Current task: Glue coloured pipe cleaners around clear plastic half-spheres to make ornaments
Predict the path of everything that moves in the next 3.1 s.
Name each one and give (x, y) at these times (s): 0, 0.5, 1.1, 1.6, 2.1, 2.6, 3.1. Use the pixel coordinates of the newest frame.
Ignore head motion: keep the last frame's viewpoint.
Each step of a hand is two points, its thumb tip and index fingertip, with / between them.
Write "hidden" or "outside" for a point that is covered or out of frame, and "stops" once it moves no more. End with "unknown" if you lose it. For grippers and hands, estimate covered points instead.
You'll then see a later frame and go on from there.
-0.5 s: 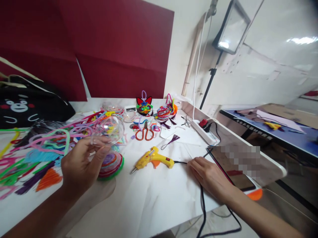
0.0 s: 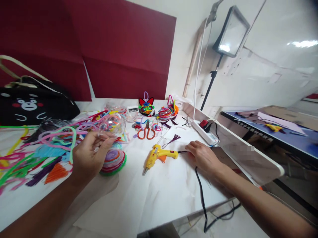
clear plastic half-sphere: (112, 126) (115, 130) (120, 132) (122, 133) (145, 154) (146, 162) (145, 165)
yellow hot glue gun: (158, 155) (157, 154) (159, 141) stops
left hand: (111, 138)/(108, 140) (114, 140)/(111, 141) (117, 144)/(114, 143) (118, 144)/(117, 147) (133, 158)/(136, 167) (136, 158)/(137, 154) (119, 149)/(121, 137)
right hand: (189, 151)/(185, 151) (169, 156)/(165, 151) (168, 147)/(167, 142) (166, 147)/(165, 146) (153, 162)/(159, 129) (149, 176)/(144, 148) (143, 184)/(143, 154)

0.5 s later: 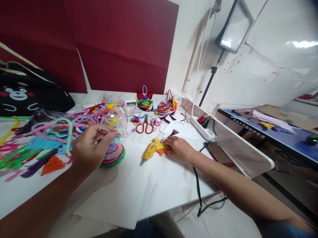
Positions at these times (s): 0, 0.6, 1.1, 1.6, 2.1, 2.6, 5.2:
clear plastic half-sphere: (114, 122) (119, 124) (122, 126) (145, 147) (145, 155) (144, 158) (144, 159)
yellow hot glue gun: (155, 148) (158, 135) stops
left hand: (113, 133)/(110, 133) (116, 136)/(113, 136) (118, 137)/(116, 139) (133, 150)/(135, 159) (136, 150)/(136, 147) (119, 141)/(121, 129) (152, 95)/(162, 93)
right hand: (167, 150)/(163, 145) (167, 141)/(166, 137) (165, 141)/(164, 140) (152, 154)/(159, 122) (148, 168)/(143, 141) (142, 175)/(142, 147) (150, 97)/(135, 97)

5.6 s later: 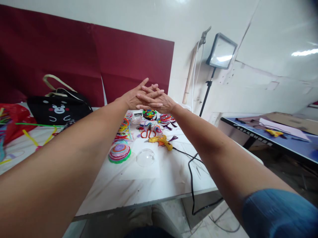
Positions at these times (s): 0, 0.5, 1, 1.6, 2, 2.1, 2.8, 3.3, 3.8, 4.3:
tangled bunch of coloured pipe cleaners: (123, 130) (123, 130) (123, 130) (108, 123) (102, 112) (104, 114) (100, 126) (100, 124) stops
left hand: (150, 109)/(159, 106) (142, 109)/(153, 107) (122, 130)/(114, 115) (109, 123)/(107, 117) (97, 110)/(98, 100) (98, 118)/(101, 107) (112, 137)/(111, 128) (108, 128)/(107, 122) (105, 128)/(100, 114) (120, 141)/(122, 140)
right hand: (151, 105)/(138, 108) (149, 109)/(134, 106) (161, 156)/(152, 152) (161, 147)/(156, 145) (160, 148)/(156, 147) (160, 149)/(156, 149) (158, 155)/(155, 156) (158, 155)/(157, 158) (157, 155)/(156, 157) (158, 155)/(155, 156)

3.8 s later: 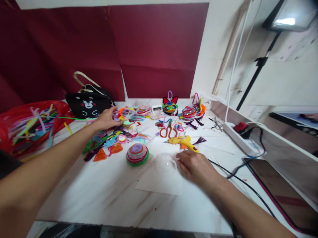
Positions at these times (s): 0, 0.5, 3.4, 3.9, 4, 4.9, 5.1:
short pale pink pipe cleaner: hidden hidden (130, 132) (131, 126) (141, 130) (173, 154) (174, 152)
left hand: (124, 123)/(119, 108) (137, 138)/(140, 136) (132, 123)/(132, 123) (129, 118)/(127, 115) (138, 121)/(133, 118) (169, 150)/(164, 150) (167, 149)/(164, 152)

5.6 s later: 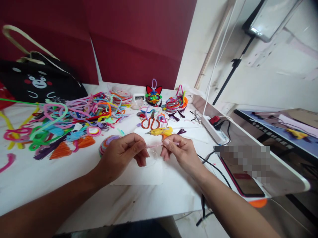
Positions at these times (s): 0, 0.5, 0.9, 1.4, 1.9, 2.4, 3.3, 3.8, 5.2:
tangled bunch of coloured pipe cleaners: (83, 111) (83, 111) (83, 111) (83, 111) (83, 111) (83, 111) (78, 112) (91, 112) (84, 114)
short pale pink pipe cleaner: (155, 145) (153, 150) (153, 142) (155, 140) (155, 141) (158, 135) (155, 137) stops
left hand: (149, 142)/(146, 151) (150, 149)/(150, 153) (146, 144)/(145, 147) (144, 142)/(149, 143) (141, 143)/(149, 142) (127, 127)/(131, 126) (99, 108)/(103, 108) (92, 107)/(88, 105) (84, 128)/(85, 125)
right hand: (163, 139)/(164, 148) (157, 146)/(157, 153) (161, 143)/(160, 151) (165, 139)/(164, 145) (165, 140)/(164, 147) (169, 137)/(167, 143) (166, 138)/(164, 145) (166, 138)/(164, 144) (166, 139)/(163, 142)

